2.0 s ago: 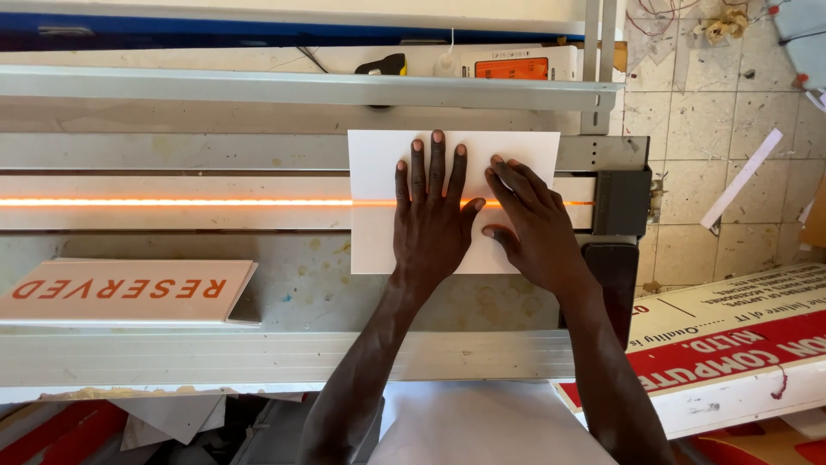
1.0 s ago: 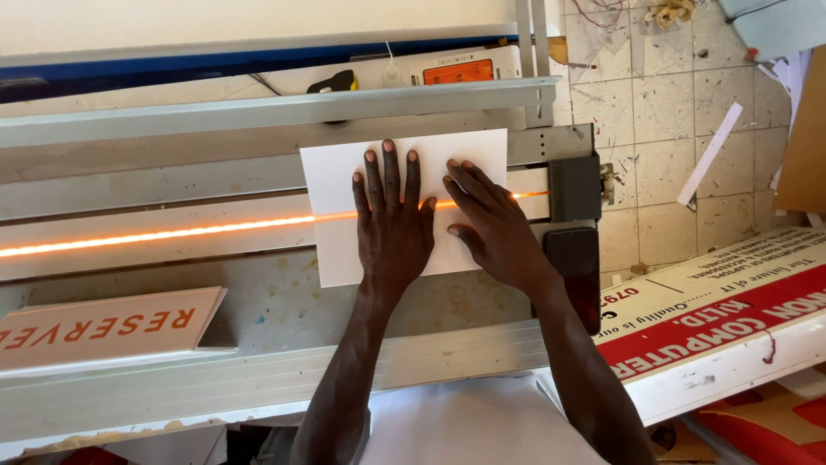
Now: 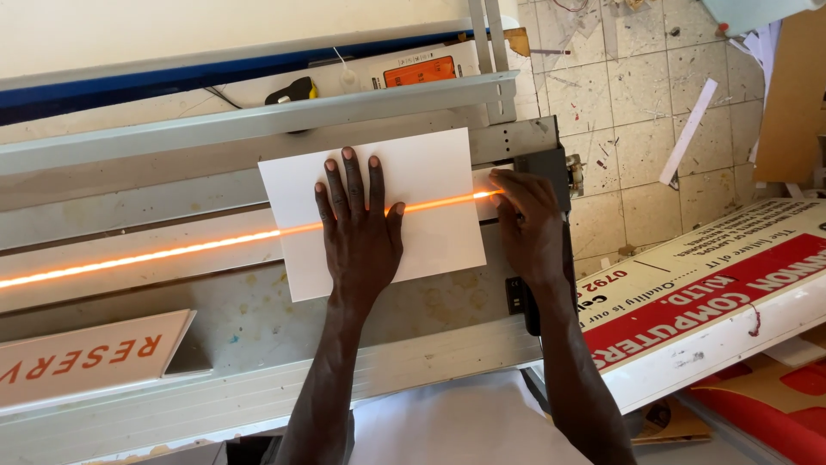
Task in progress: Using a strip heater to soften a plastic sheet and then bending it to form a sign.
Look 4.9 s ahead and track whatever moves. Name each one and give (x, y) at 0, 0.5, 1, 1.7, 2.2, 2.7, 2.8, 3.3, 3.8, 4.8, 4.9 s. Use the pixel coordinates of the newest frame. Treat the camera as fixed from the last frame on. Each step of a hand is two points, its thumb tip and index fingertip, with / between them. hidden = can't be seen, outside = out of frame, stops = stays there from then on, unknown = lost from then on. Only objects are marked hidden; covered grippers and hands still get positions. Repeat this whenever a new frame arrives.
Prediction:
right hand: (497, 197)/(491, 179) (483, 201)/(496, 152) (443, 199)/(447, 156) (400, 203)/(396, 161) stops

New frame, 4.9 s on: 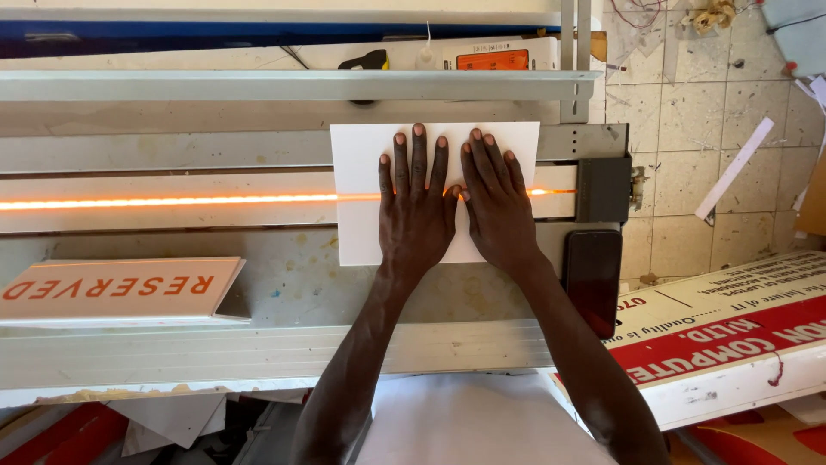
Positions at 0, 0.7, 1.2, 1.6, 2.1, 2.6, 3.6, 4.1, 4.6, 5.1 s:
left hand: (459, 184)/(446, 137) (458, 188)/(444, 139) (462, 206)/(441, 143) (362, 255)/(374, 150) (361, 255)/(373, 151) (361, 253)/(376, 155) (362, 254)/(373, 153) (361, 256)/(366, 152) stops
right hand: (461, 188)/(461, 148) (486, 260)/(465, 171) stops

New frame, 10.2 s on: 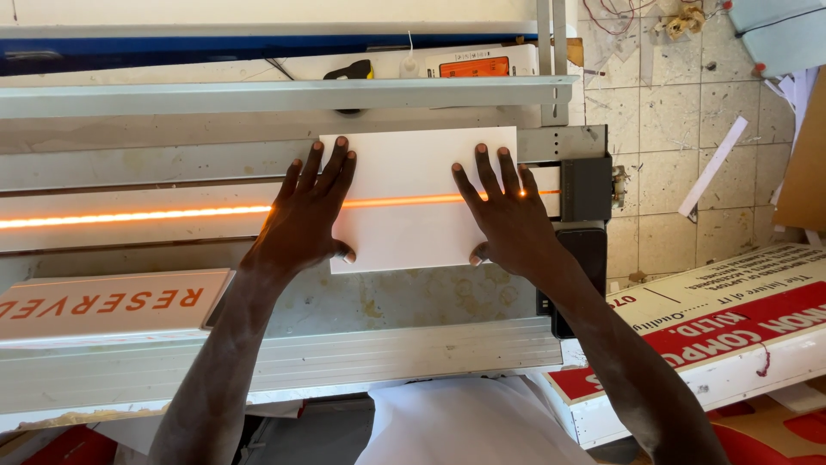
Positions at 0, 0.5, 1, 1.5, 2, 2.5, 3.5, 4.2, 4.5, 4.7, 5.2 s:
left hand: (353, 262)/(356, 158) (355, 264)/(358, 158) (353, 273)/(348, 159) (360, 274)/(370, 165) (370, 269)/(362, 157) (431, 229)/(384, 150) (438, 190)/(421, 151) (424, 203)/(412, 160) (406, 232)/(369, 189) (402, 235)/(360, 196) (398, 236)/(371, 203)
right hand: (475, 261)/(453, 169) (475, 259)/(454, 169) (473, 259)/(453, 169) (475, 259)/(455, 171) (475, 261)/(457, 171) (476, 259)/(457, 169) (415, 223)/(432, 152) (421, 207)/(439, 148) stops

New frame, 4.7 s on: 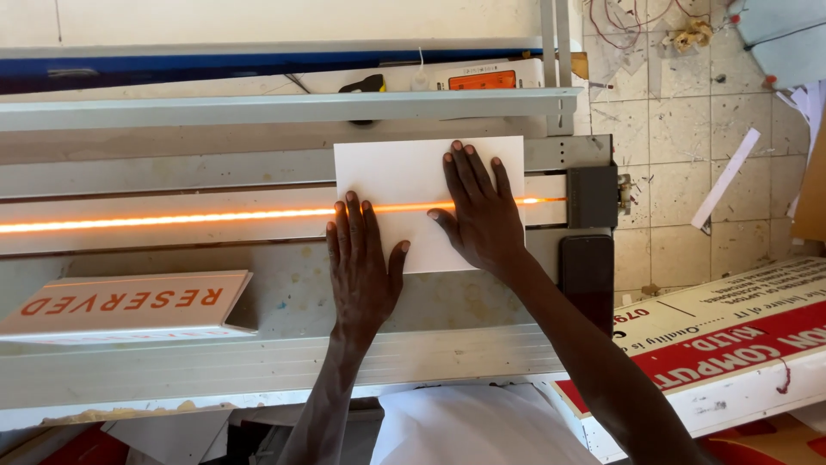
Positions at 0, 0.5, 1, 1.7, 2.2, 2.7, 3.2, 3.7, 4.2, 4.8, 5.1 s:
white plastic sheet: (431, 205) (429, 205) (428, 205) (429, 202) (429, 202) (429, 202) (432, 204) (432, 205) (433, 212) (448, 221) (448, 224)
left hand: (408, 240)/(368, 203) (404, 241)/(378, 209) (418, 249)/(383, 210) (439, 207)/(394, 152) (438, 201)/(397, 151) (439, 202)/(398, 150) (457, 226)/(435, 168) (470, 222)/(450, 165) (480, 218)/(463, 169) (498, 227)/(476, 179) (500, 229)/(476, 181)
right hand: (427, 212)/(444, 158) (427, 211)/(443, 158) (427, 211)/(442, 158) (427, 210)/(442, 156) (453, 197)/(470, 150) (461, 204)/(492, 152) (468, 196)/(494, 151) (469, 194)/(494, 152) (482, 196)/(495, 161) (660, 208)/(655, 191) (662, 206)/(653, 187)

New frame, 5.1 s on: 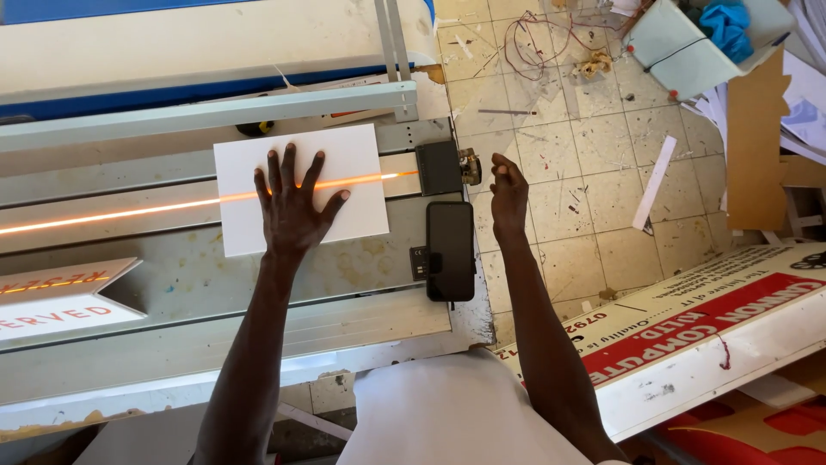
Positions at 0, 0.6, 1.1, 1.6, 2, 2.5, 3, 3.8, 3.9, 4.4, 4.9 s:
left hand: (349, 192)/(321, 153) (349, 193)/(322, 155) (350, 193)/(323, 154) (351, 192)/(324, 154) (351, 190)/(325, 153) (351, 191)/(323, 153) (350, 190)/(320, 151) (277, 218)/(262, 188) (281, 232)/(269, 201) (282, 231)/(270, 202) (339, 221)/(326, 199)
right hand: (501, 168)/(494, 155) (485, 161)/(473, 159) (484, 159)/(475, 159) (496, 201)/(487, 198) (490, 228)/(479, 226) (498, 212)/(491, 202) (360, 205)/(352, 144) (351, 211)/(331, 162) stops

